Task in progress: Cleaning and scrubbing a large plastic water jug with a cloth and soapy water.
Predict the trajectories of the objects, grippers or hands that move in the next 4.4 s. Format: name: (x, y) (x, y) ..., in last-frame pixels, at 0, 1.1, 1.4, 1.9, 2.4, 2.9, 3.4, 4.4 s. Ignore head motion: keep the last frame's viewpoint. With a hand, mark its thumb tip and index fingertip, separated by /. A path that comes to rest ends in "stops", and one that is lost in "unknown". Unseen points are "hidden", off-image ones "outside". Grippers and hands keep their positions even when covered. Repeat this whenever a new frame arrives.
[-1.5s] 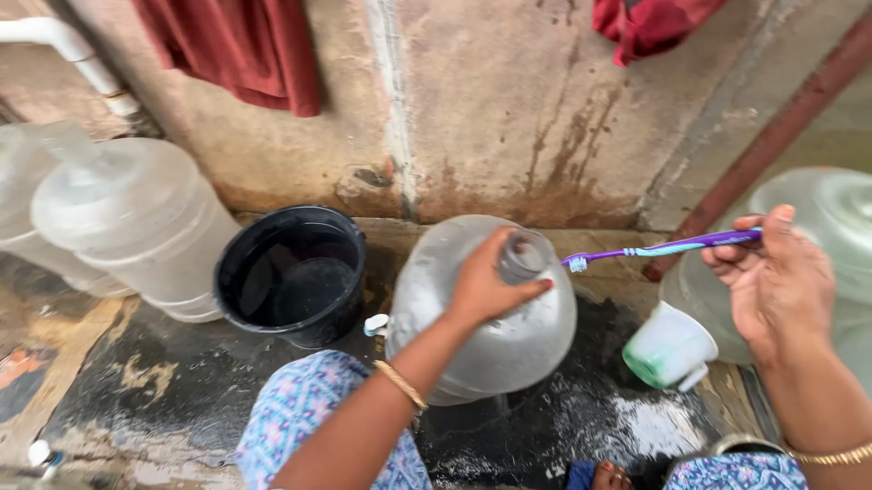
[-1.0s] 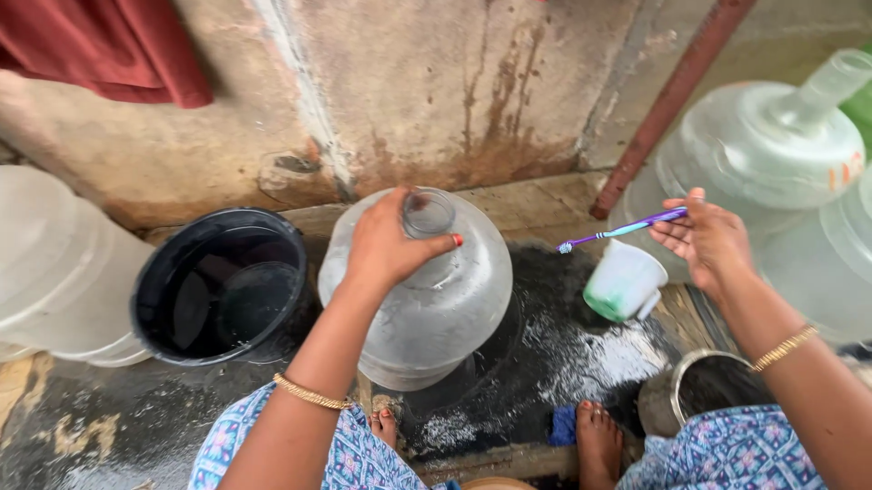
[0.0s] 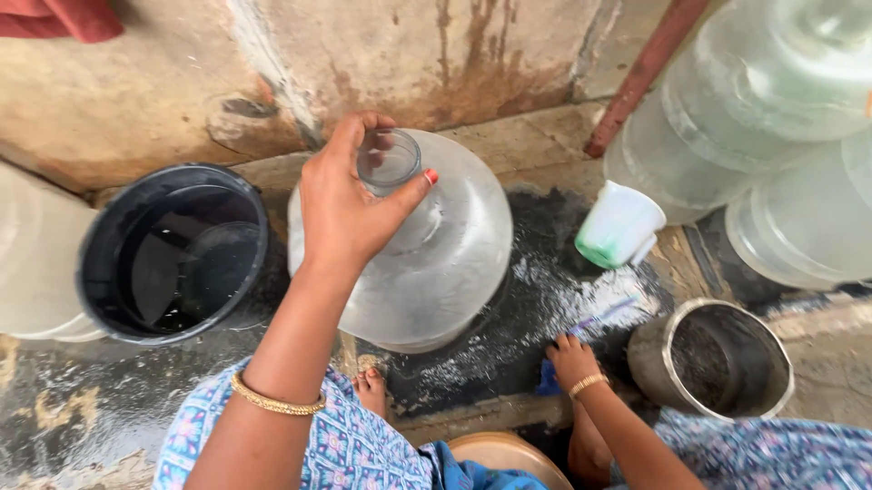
large clear plastic water jug with tap: (405, 245) (440, 246) (442, 235) (446, 244) (444, 258) (462, 255) (448, 265) (444, 264)
small blue scrubbing cloth: (550, 374) (500, 186) (462, 248) (483, 221) (413, 213) (350, 205) (529, 185) (533, 199)
left hand: (428, 177)/(387, 128) (488, 160)/(467, 138) (485, 151)/(463, 136) (487, 153)/(465, 139) (490, 162)/(475, 146) (488, 156)/(472, 145) (486, 153)/(468, 144) (489, 163)/(457, 144)
right hand: (557, 376)/(548, 352) (504, 187)/(503, 161) (484, 258)/(478, 238) (475, 251)/(490, 206) (461, 197)/(453, 165) (334, 249)/(340, 192) (509, 192)/(514, 159) (520, 211)/(532, 174)

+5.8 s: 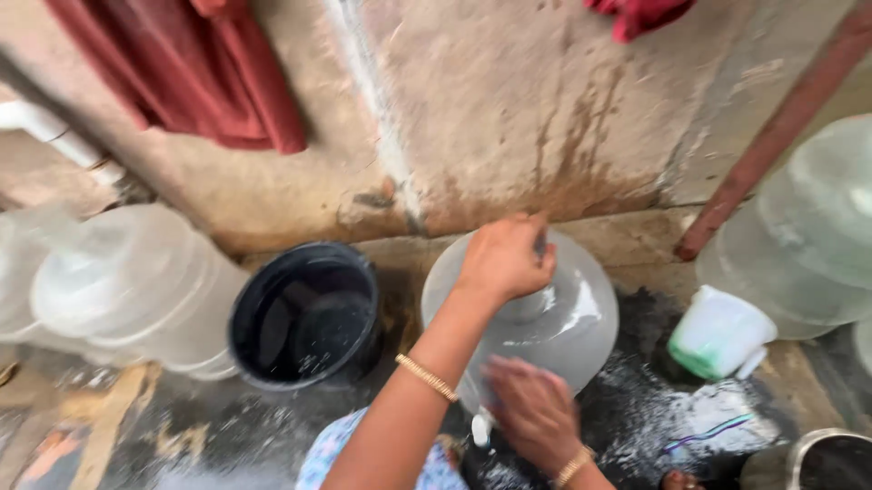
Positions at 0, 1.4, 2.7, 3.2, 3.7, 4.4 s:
large clear plastic water jug with tap: (520, 318) (496, 331) (465, 351) (468, 362) (461, 371) (487, 335)
small blue scrubbing cloth: (496, 385) (551, 282) (574, 350) (561, 338) (543, 322) hidden
left hand: (550, 248)/(539, 238) (419, 248)/(419, 241) (412, 245)/(405, 242) (425, 253)/(416, 251) (416, 242)/(406, 239) (391, 253)/(378, 253)
right hand: (495, 405)/(499, 374) (559, 297)/(557, 270) (576, 339)/(564, 343) (570, 365)/(551, 371) (549, 334)/(547, 308) (608, 341)/(608, 346)

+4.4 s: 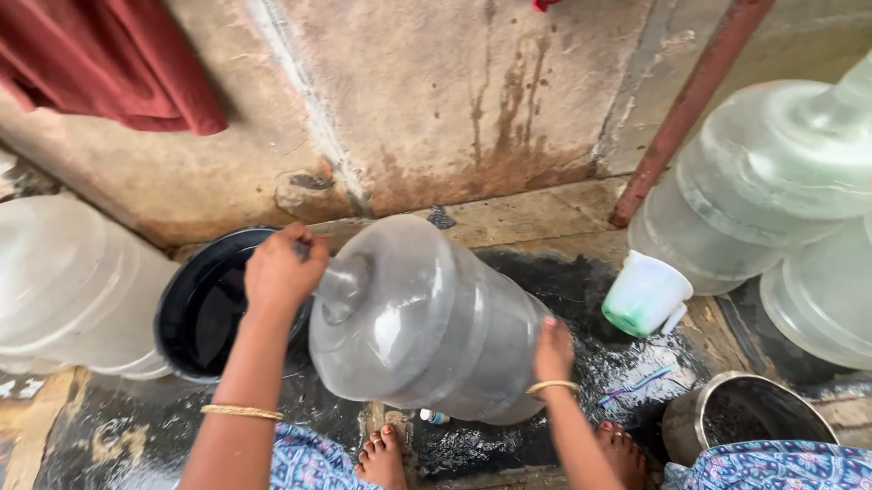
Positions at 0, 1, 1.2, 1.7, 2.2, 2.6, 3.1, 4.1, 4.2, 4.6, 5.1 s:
large clear plastic water jug with tap: (425, 320) (431, 309) (428, 310) (452, 302) (445, 301) (447, 294) (449, 308) (450, 298) stops
small blue scrubbing cloth: hidden (545, 339) (538, 375) (504, 294) (559, 334) (529, 311) (568, 376) (480, 317) (442, 365) (497, 273) (466, 318)
left hand: (321, 242)/(309, 243) (309, 244)/(295, 244) (298, 249)/(280, 257) (363, 253)/(333, 238) (345, 256)/(317, 244) (353, 249)/(324, 240) (354, 258)/(319, 248) (372, 248)/(330, 229) (373, 248)/(334, 226) (381, 243)/(355, 229) (384, 232)/(359, 222)
right hand: (550, 318)/(552, 323) (538, 344)/(560, 330) (558, 360)/(537, 357) (510, 305)/(518, 274) (554, 321)/(552, 330) (514, 323)/(544, 306) (592, 346)/(553, 352) (469, 338)/(496, 291) (437, 395)/(467, 342) (498, 287)/(511, 251) (434, 352)/(488, 296)

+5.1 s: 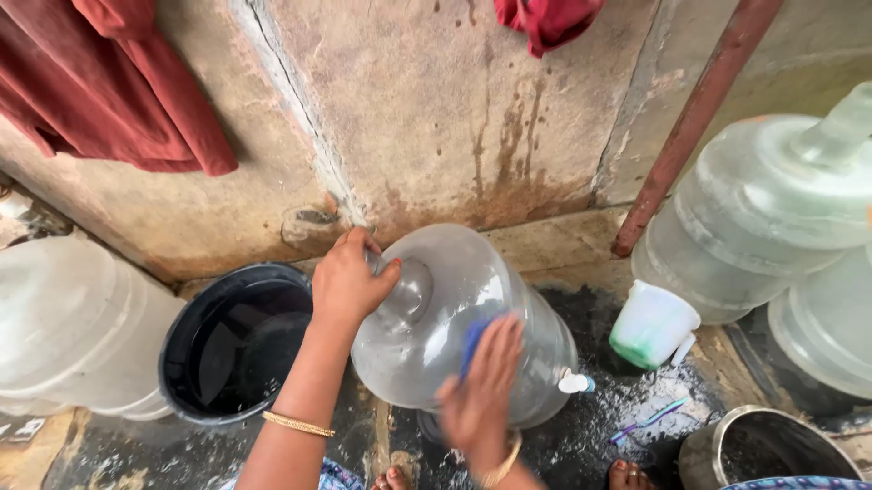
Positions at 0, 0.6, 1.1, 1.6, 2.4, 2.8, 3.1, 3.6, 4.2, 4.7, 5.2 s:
large clear plastic water jug with tap: (461, 327) (466, 329) (462, 321) (460, 325) (461, 332) (457, 316) (439, 322) (440, 327) (436, 329) (426, 336) (424, 341)
small blue scrubbing cloth: (477, 344) (461, 391) (552, 344) (560, 332) (546, 316) (577, 388) (556, 362) (549, 355) (493, 350) (520, 338) (562, 372)
left hand: (396, 263)/(373, 253) (397, 267)/(373, 253) (394, 267)/(371, 254) (377, 281)/(355, 265) (384, 287)/(364, 271) (384, 264)/(359, 261) (367, 264)/(335, 259) (352, 275)/(328, 268) (355, 271)/(331, 265) (359, 275)/(337, 265) (369, 267)/(346, 252)
right hand: (447, 378)/(498, 323) (437, 427)/(480, 364) (538, 364)/(560, 339) (551, 339)/(564, 332) (550, 322)/(550, 316) (592, 370)/(572, 367) (572, 345)/(551, 342) (543, 363)/(555, 351) (485, 380)/(504, 336) (522, 349)/(524, 328) (551, 378)/(550, 358)

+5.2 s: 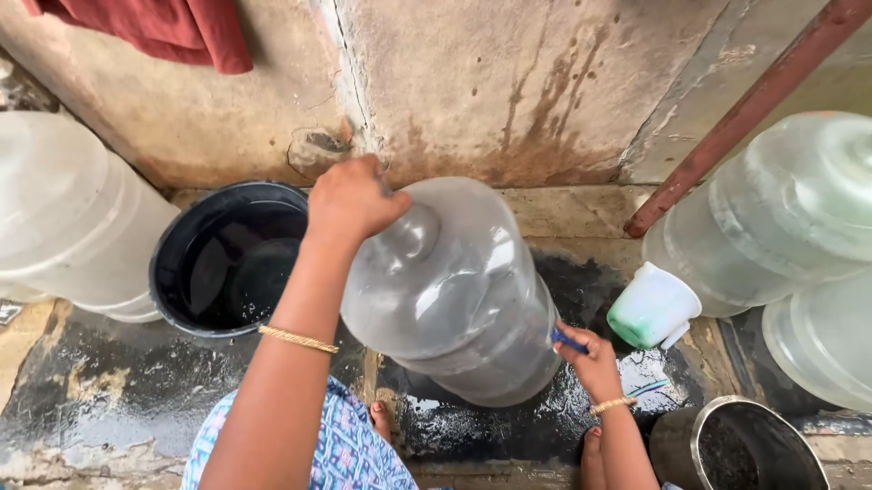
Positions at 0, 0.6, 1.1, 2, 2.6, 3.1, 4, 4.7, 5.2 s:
large clear plastic water jug with tap: (450, 289) (455, 291) (453, 293) (466, 280) (479, 290) (487, 295) (493, 278) (465, 279) (464, 272)
small blue scrubbing cloth: (568, 340) (575, 323) (547, 294) (459, 351) (430, 286) (505, 288) (509, 303) (558, 330) (558, 344)
left hand: (403, 199)/(377, 179) (414, 191)/(381, 171) (412, 201)/(390, 177) (421, 185)/(411, 177) (450, 193)/(444, 183) (462, 205)/(454, 196) (450, 188)/(440, 182) (405, 197)/(395, 189) (399, 204)/(388, 194)
right hand: (557, 345)/(558, 325) (576, 319)/(574, 331) (535, 318)/(554, 287) (430, 384)/(441, 347) (387, 332)/(400, 276) (468, 331)/(494, 268) (462, 335)/(505, 288) (547, 335)/(556, 317) (536, 349)/(561, 338)

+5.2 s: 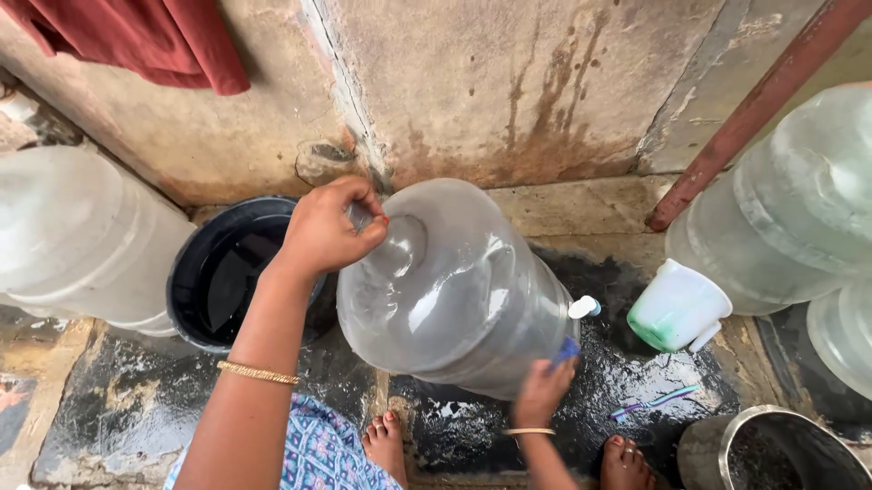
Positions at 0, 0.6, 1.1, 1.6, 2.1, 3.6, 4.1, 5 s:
large clear plastic water jug with tap: (450, 289) (452, 282) (448, 285) (451, 308) (452, 314) (457, 304) (457, 290) (466, 284)
small blue scrubbing cloth: (565, 354) (581, 339) (568, 340) (586, 366) (548, 292) (593, 341) (577, 334) (537, 329)
left hand: (380, 224)/(369, 214) (365, 224)/(354, 214) (371, 225)/(361, 216) (361, 222)/(348, 215) (382, 236)/(355, 220) (375, 231)/(344, 226) (358, 224)/(336, 215) (387, 226)/(365, 221)
right hand: (541, 359)/(569, 347) (565, 345)/(582, 335) (564, 349)/(576, 334) (617, 347)/(574, 343) (558, 311)/(547, 297) (577, 344)/(567, 350) (547, 345)/(581, 328) (502, 368)/(541, 336)

